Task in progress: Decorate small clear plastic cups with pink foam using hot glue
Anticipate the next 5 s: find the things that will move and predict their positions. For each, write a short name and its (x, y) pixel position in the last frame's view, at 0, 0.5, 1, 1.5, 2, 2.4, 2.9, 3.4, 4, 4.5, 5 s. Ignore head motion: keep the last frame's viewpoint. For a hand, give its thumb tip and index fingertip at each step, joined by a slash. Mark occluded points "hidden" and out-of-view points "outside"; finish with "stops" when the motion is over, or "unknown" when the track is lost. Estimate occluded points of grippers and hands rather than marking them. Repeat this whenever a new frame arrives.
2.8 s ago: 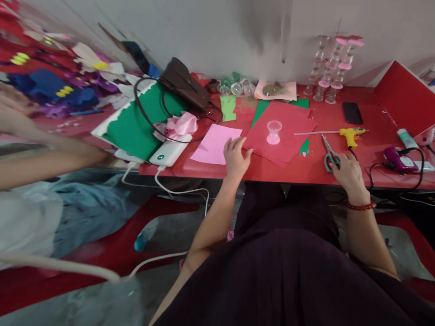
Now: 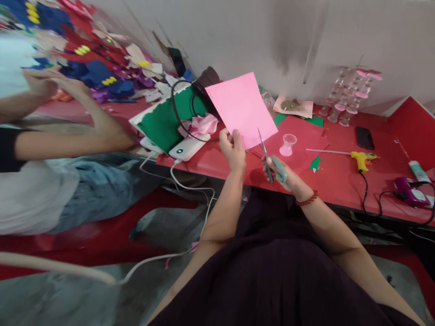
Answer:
teal-handled scissors: (268, 160) (269, 160) (270, 161) (269, 161) (275, 157) (274, 159) (274, 158) (271, 151) (266, 154) (263, 153) (260, 151)
pink foam sheet: (235, 118) (244, 109) (244, 111) (246, 113) (256, 118) (254, 118) (253, 120) (258, 130) (254, 133) (252, 141) (250, 147)
right hand: (264, 159)/(263, 163) (263, 162)/(263, 162) (264, 165)/(264, 161) (261, 169)/(264, 162) (268, 161)/(269, 160) (266, 163)/(267, 161) (270, 160)/(272, 165) (266, 150)/(270, 160) (260, 155)/(265, 162) (255, 150)/(260, 161) (252, 150)/(256, 159)

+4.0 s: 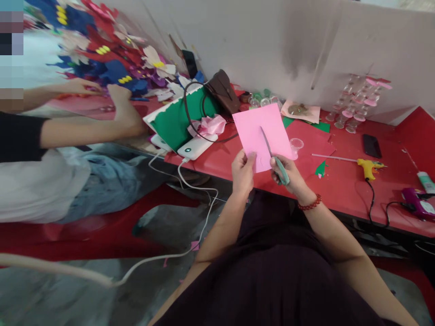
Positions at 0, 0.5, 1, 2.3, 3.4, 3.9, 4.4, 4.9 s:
teal-handled scissors: (274, 158) (270, 156) (267, 154) (292, 175) (312, 180) (312, 180) (316, 184) (305, 176)
pink foam sheet: (262, 136) (260, 144) (258, 150) (232, 137) (279, 139) (281, 142) stops
left hand: (256, 151)/(255, 151) (256, 159)/(254, 157) (257, 163)/(255, 163) (236, 147)/(235, 143) (274, 137)/(272, 132) (275, 141)/(275, 137) stops
right hand: (268, 158)/(272, 165) (263, 153)/(266, 163) (261, 153)/(263, 162) (291, 180)/(293, 174) (312, 185)/(313, 177) (311, 185)/(313, 178) (317, 181)/(312, 189) (301, 168)/(301, 180)

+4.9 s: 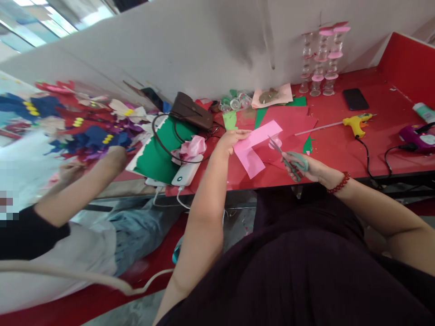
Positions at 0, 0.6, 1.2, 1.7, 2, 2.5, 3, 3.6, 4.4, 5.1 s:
teal-handled scissors: (287, 158) (286, 155) (285, 154) (292, 151) (287, 150) (304, 149) (298, 148) (278, 169) (278, 170) (281, 167)
pink foam sheet: (259, 135) (260, 135) (261, 134) (256, 128) (265, 134) (280, 157) (245, 135) (259, 135) (260, 138) (265, 137)
left hand: (252, 136)/(252, 132) (254, 137)/(253, 134) (253, 138)/(253, 134) (247, 131)/(244, 126) (262, 146)/(258, 145) (254, 149)/(251, 150) (236, 143)/(235, 145) (248, 149)/(244, 149) (248, 150)/(246, 151) (256, 147)/(251, 151)
right hand: (279, 153)/(286, 163) (277, 149)/(283, 158) (275, 156)/(286, 159) (284, 151)/(291, 156) (273, 160)/(285, 145) (302, 165)/(298, 147) (291, 153)/(293, 151) (271, 177)/(273, 169) (274, 178)/(274, 171) (275, 176)/(278, 168)

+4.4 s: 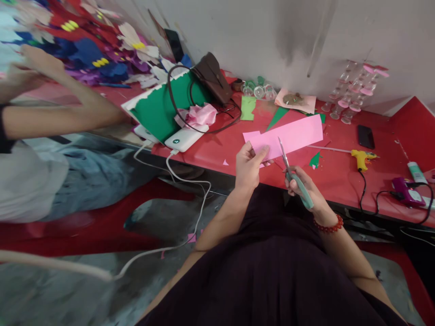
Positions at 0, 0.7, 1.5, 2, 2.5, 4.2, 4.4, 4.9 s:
teal-handled scissors: (292, 175) (293, 173) (317, 177) (317, 180) (318, 180) (328, 158) stops
pink foam sheet: (287, 138) (290, 139) (300, 177) (300, 177) (300, 176) (310, 154) stops
small pink foam square: hidden hidden (285, 170) (282, 177) (280, 177) (286, 149) stops
left hand: (270, 145)/(265, 144) (277, 145)/(268, 146) (282, 164)/(274, 171) (282, 173)/(281, 162) (282, 175)/(281, 164) (286, 140)/(277, 136) (283, 139)/(278, 136) (281, 138)/(278, 134)
right hand: (288, 181)/(284, 174) (286, 179)/(286, 172) (310, 174)/(309, 178) (311, 176)/(310, 180) (312, 177)/(311, 180) (312, 162)/(323, 157) (310, 162)/(321, 157) (309, 160)/(319, 156)

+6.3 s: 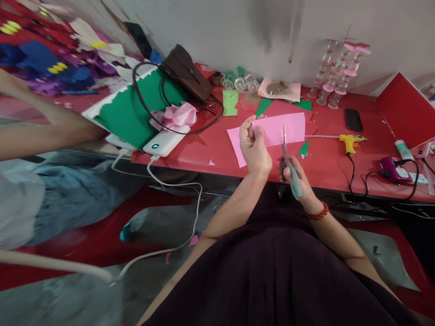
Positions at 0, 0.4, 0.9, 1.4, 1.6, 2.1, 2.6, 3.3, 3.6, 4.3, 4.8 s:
teal-handled scissors: (288, 164) (289, 164) (288, 165) (288, 165) (291, 163) (289, 163) (287, 163) (287, 172) (311, 157) (318, 152) (316, 152)
pink foam sheet: (279, 129) (279, 130) (278, 131) (277, 131) (281, 135) (280, 138) (277, 141) (256, 152) (281, 156) (284, 160) (285, 160)
left hand: (258, 122)/(254, 115) (259, 121)/(253, 114) (259, 121)/(254, 115) (258, 124)/(255, 119) (262, 127)/(259, 123) (263, 132)/(260, 127) (263, 139)/(258, 135) (251, 148)/(247, 142) (277, 152)/(279, 144) (284, 164)/(280, 152) (282, 163)/(279, 151)
right hand: (283, 168)/(281, 161) (283, 169)/(281, 161) (281, 167)/(281, 162) (277, 169)/(281, 164) (279, 167)/(283, 162) (277, 167)/(282, 163) (279, 164)/(281, 164) (276, 167)/(280, 173) (300, 155)/(307, 157) (319, 159)/(321, 155) (313, 158)/(314, 153)

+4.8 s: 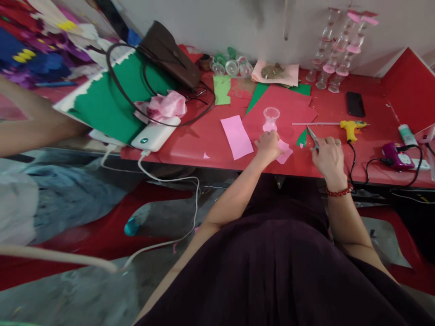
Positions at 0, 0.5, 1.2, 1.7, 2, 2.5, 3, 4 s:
teal-handled scissors: (315, 140) (321, 148) stops
pink foam sheet: (283, 150) (286, 138) (270, 147) (246, 127) (242, 126) stops
pink foam rectangle: (237, 137) (231, 134) (221, 121) stops
left hand: (280, 154)/(277, 142) (266, 144)/(262, 137) (232, 135)/(234, 128) (236, 121)/(236, 116) (269, 137)/(274, 130) (272, 131)/(261, 117) (277, 123)/(268, 107) (280, 128)/(272, 111)
right hand: (312, 148)/(313, 142) (293, 140)/(284, 133) (275, 148)/(272, 144) (271, 151)/(269, 144) (280, 139)/(270, 147) (298, 129)/(294, 141) (274, 126)/(273, 121) (276, 128)/(278, 132)

